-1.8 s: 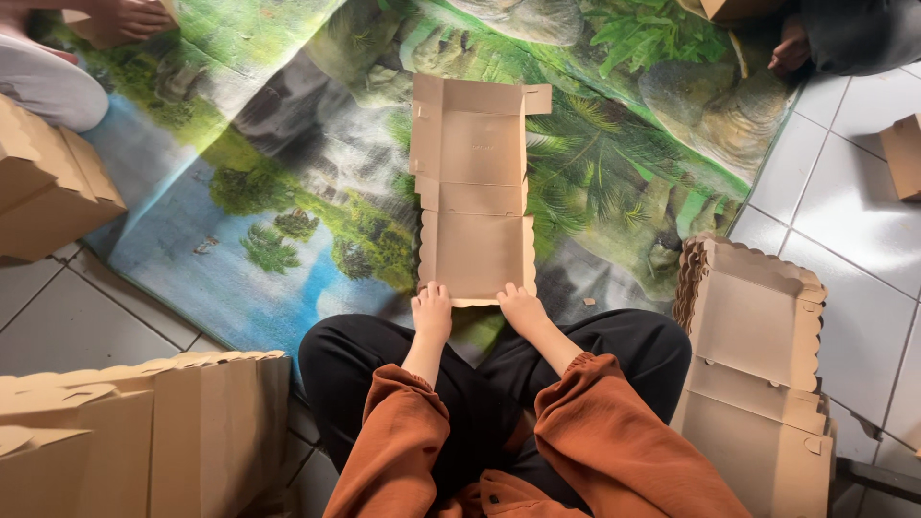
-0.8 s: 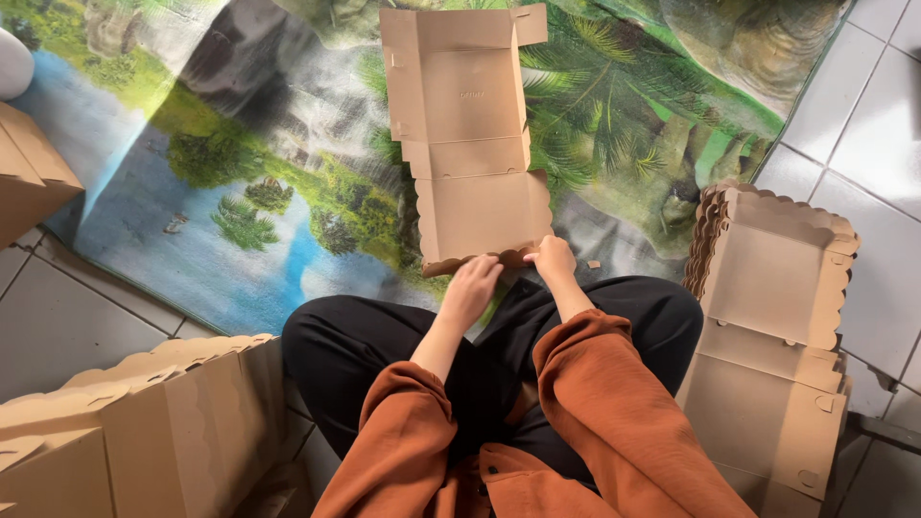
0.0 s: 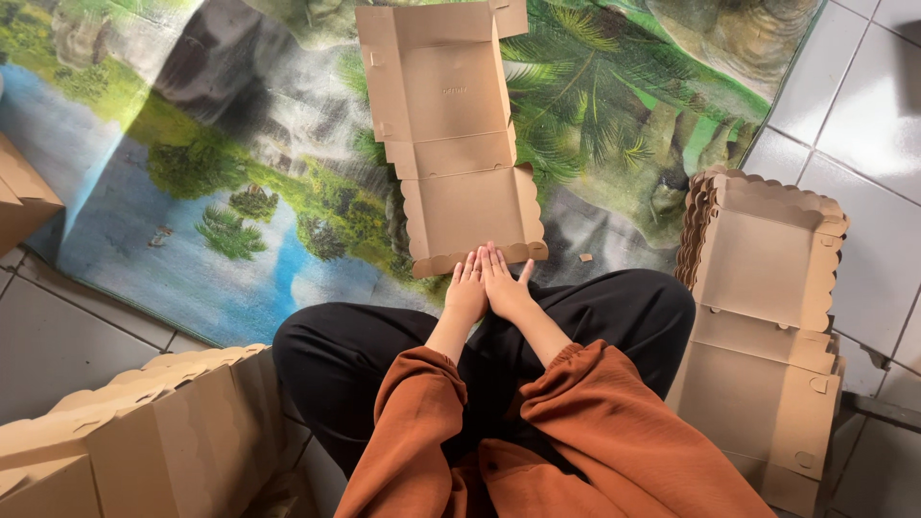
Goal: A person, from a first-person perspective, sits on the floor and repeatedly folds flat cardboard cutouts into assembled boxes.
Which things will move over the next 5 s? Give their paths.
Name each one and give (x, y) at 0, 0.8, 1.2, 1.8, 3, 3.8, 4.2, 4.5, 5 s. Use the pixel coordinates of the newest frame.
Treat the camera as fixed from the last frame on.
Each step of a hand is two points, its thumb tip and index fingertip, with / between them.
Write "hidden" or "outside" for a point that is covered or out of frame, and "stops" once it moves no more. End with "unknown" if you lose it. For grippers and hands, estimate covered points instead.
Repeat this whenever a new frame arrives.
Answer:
flat brown cardboard box cutout: (458, 144) (455, 143) (458, 153) (466, 152) (436, 217) stops
left hand: (486, 290)/(487, 262) (434, 293)/(434, 259) (431, 281)/(435, 279) (483, 300)/(482, 285) (452, 280)/(455, 255) (468, 277)/(479, 243) (473, 274)/(490, 249) (477, 274)/(490, 249) (478, 282)/(489, 252)
right hand: (502, 291)/(485, 249) (514, 284)/(513, 244) (502, 282)/(490, 278) (498, 257)/(539, 245) (588, 200)/(596, 184) (514, 283)/(500, 247) (511, 289)/(495, 249) (511, 284)/(499, 247) (537, 262)/(542, 228)

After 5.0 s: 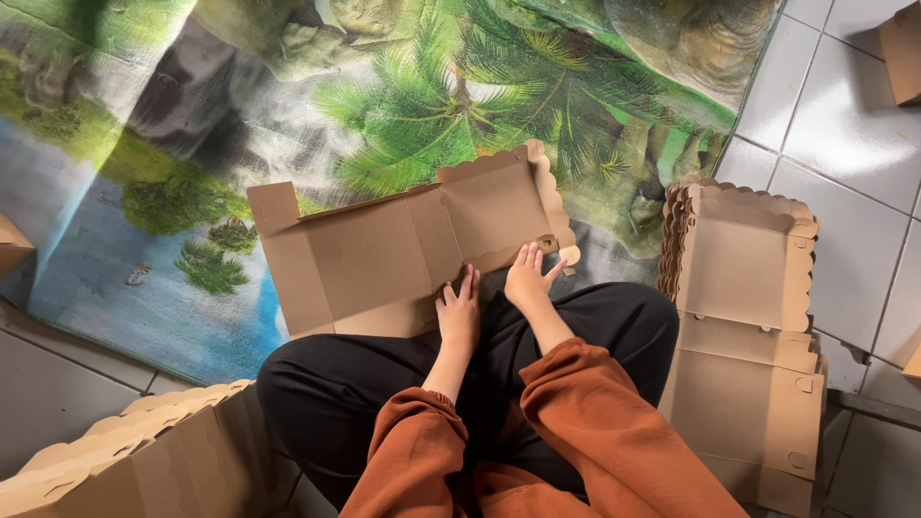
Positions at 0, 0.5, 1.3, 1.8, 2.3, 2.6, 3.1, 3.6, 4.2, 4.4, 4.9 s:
flat brown cardboard box cutout: (419, 245) (418, 243) (421, 249) (439, 242) (437, 236) (438, 232) (437, 223) (473, 204) (492, 218) stops
left hand: (466, 303)/(476, 273) (465, 312)/(476, 273) (417, 316)/(426, 294) (446, 322)/(445, 296) (434, 319)/(433, 288) (433, 309)/(433, 285) (434, 300)/(435, 277) (432, 297)/(432, 281) (447, 297)/(444, 293) (448, 293)/(434, 293) (479, 311)/(477, 291)
right hand: (524, 280)/(527, 246) (527, 277)/(538, 238) (484, 297)/(478, 267) (511, 277)/(533, 245) (493, 313)/(474, 295) (485, 311)/(462, 271) (482, 292)/(462, 255) (508, 256)/(498, 226) (517, 286)/(500, 254) (505, 299)/(486, 268) (494, 316)/(476, 278)

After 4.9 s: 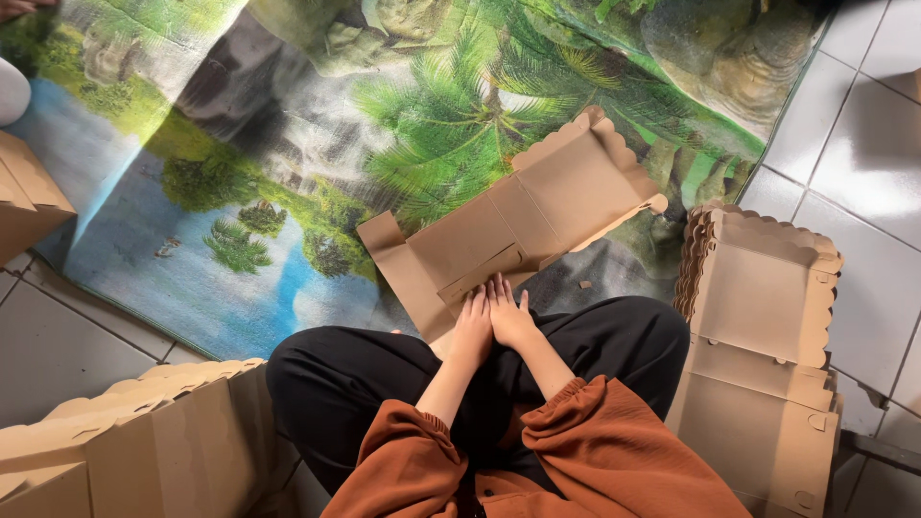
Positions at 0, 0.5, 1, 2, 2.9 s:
left hand: (490, 316)/(490, 296) (485, 332)/(484, 304) (490, 343)/(466, 318) (457, 319)/(447, 301) (479, 327)/(477, 322)
right hand: (505, 322)/(489, 283) (488, 311)/(491, 284) (515, 297)/(523, 256) (493, 318)/(478, 309) (478, 317)/(492, 307)

